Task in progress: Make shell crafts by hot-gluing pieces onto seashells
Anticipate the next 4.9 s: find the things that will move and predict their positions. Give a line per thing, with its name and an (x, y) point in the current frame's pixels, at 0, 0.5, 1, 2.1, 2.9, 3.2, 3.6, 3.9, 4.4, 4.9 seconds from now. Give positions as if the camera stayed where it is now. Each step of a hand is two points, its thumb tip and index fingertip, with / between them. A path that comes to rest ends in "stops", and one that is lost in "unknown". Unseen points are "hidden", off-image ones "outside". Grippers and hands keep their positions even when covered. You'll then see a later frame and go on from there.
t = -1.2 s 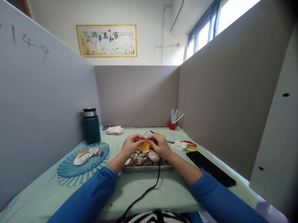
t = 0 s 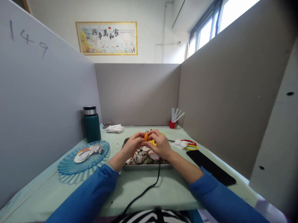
orange scallop shell: (146, 137) (144, 139) (145, 142) (145, 141) (147, 143) (148, 143) (148, 144) (148, 144) (148, 143) (148, 141)
left hand: (146, 138)/(147, 136) (144, 135)/(145, 138) (146, 137)/(145, 139) (144, 136)/(144, 135) (147, 139)/(148, 140) (148, 141)/(148, 141) (148, 141)/(147, 143) (148, 141)/(148, 141) stops

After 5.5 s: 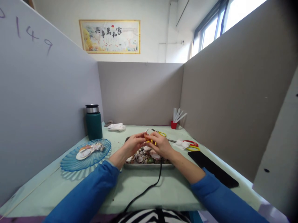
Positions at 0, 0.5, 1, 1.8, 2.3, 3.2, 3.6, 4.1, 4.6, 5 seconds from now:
orange scallop shell: (147, 138) (147, 139) (144, 143) (144, 143) (141, 142) (139, 138) (138, 137) stops
yellow hot glue gun: (153, 142) (153, 142) (153, 142) (153, 140) (153, 140) (155, 127) (152, 130) stops
left hand: (148, 140)/(150, 135) (146, 139)/(148, 132) (147, 139)/(146, 135) (148, 138)/(148, 138) (144, 136)/(143, 136) (142, 133)/(141, 133) (140, 132)/(138, 131) (138, 131)/(136, 130) stops
right hand: (148, 143)/(144, 137) (148, 143)/(144, 136) (150, 140)/(149, 138) (150, 139)/(149, 139) (153, 146)/(157, 141) (156, 134)/(155, 133) (151, 136)/(149, 137) (149, 138)/(149, 140) stops

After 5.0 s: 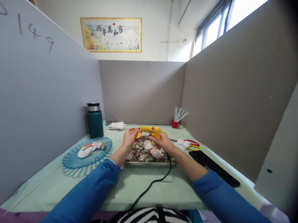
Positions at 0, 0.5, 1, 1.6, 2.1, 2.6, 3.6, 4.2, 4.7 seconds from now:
orange scallop shell: (138, 134) (139, 136) (139, 136) (138, 134) (138, 134) (139, 134) (144, 138) stops
yellow hot glue gun: (153, 130) (152, 130) (152, 131) (153, 130) (155, 130) (156, 136) (155, 138) (155, 140) (152, 142)
left hand: (138, 130)/(137, 129) (140, 131)/(138, 129) (140, 131)/(137, 128) (138, 130)/(136, 127) (138, 129)/(136, 127) (140, 129)/(139, 127) (146, 133)/(145, 134) (147, 134)/(145, 134) (149, 135)/(148, 135)
right hand: (150, 137)/(151, 139) (149, 137)/(150, 139) (149, 138)/(150, 140) (150, 137)/(151, 139) (151, 136)/(153, 134) (159, 142)/(160, 138) (157, 145)/(160, 140) (156, 136)/(160, 138) (150, 137)/(151, 139)

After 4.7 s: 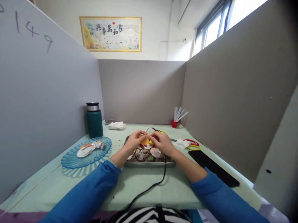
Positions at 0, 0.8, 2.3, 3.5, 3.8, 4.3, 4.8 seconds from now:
right hand: (150, 137)/(150, 139) (151, 135)/(152, 140) (149, 139)/(151, 143) (151, 137)/(150, 133) (149, 141)/(147, 133) (149, 142)/(146, 133) (148, 145)/(146, 133)

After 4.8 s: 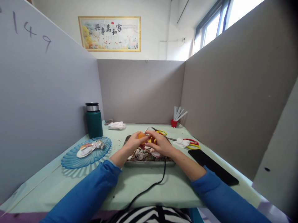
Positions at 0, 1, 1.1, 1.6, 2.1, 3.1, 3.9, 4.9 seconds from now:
orange scallop shell: (142, 136) (143, 136) (143, 136) (131, 135) (89, 147) stops
yellow hot glue gun: (152, 141) (152, 141) (152, 141) (152, 141) (152, 141) (152, 141) (152, 141) (159, 124)
left hand: (150, 137)/(146, 138) (150, 136)/(148, 138) (148, 134)/(148, 136) (134, 133)/(134, 131) (97, 139)/(96, 137) (145, 150)/(147, 147) (149, 139)/(148, 141) (153, 150)/(154, 151)
right hand: (147, 144)/(145, 133) (148, 144)/(146, 132) (148, 142)/(147, 131) (149, 137)/(149, 133) (150, 137)/(149, 137) (154, 134)/(155, 138) (150, 139)/(149, 140) (158, 128)/(158, 125)

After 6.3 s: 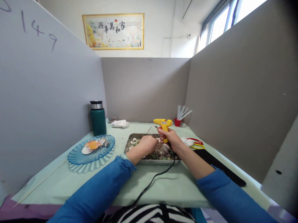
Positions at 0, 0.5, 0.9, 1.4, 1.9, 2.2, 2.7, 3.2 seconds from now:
yellow hot glue gun: (163, 125) (166, 123) (163, 124) (164, 124) (162, 129) (161, 130) stops
white scallop shell: (158, 143) (154, 132) (156, 133) (149, 131) stops
left hand: (153, 145)/(156, 144) (151, 133)/(151, 134) (156, 134)/(153, 134) (150, 131)/(148, 132) stops
right hand: (159, 130)/(159, 129) (160, 129)/(160, 128) (158, 130)/(159, 129) (158, 130)/(158, 131) (157, 136)/(157, 136) (157, 137)/(157, 137) stops

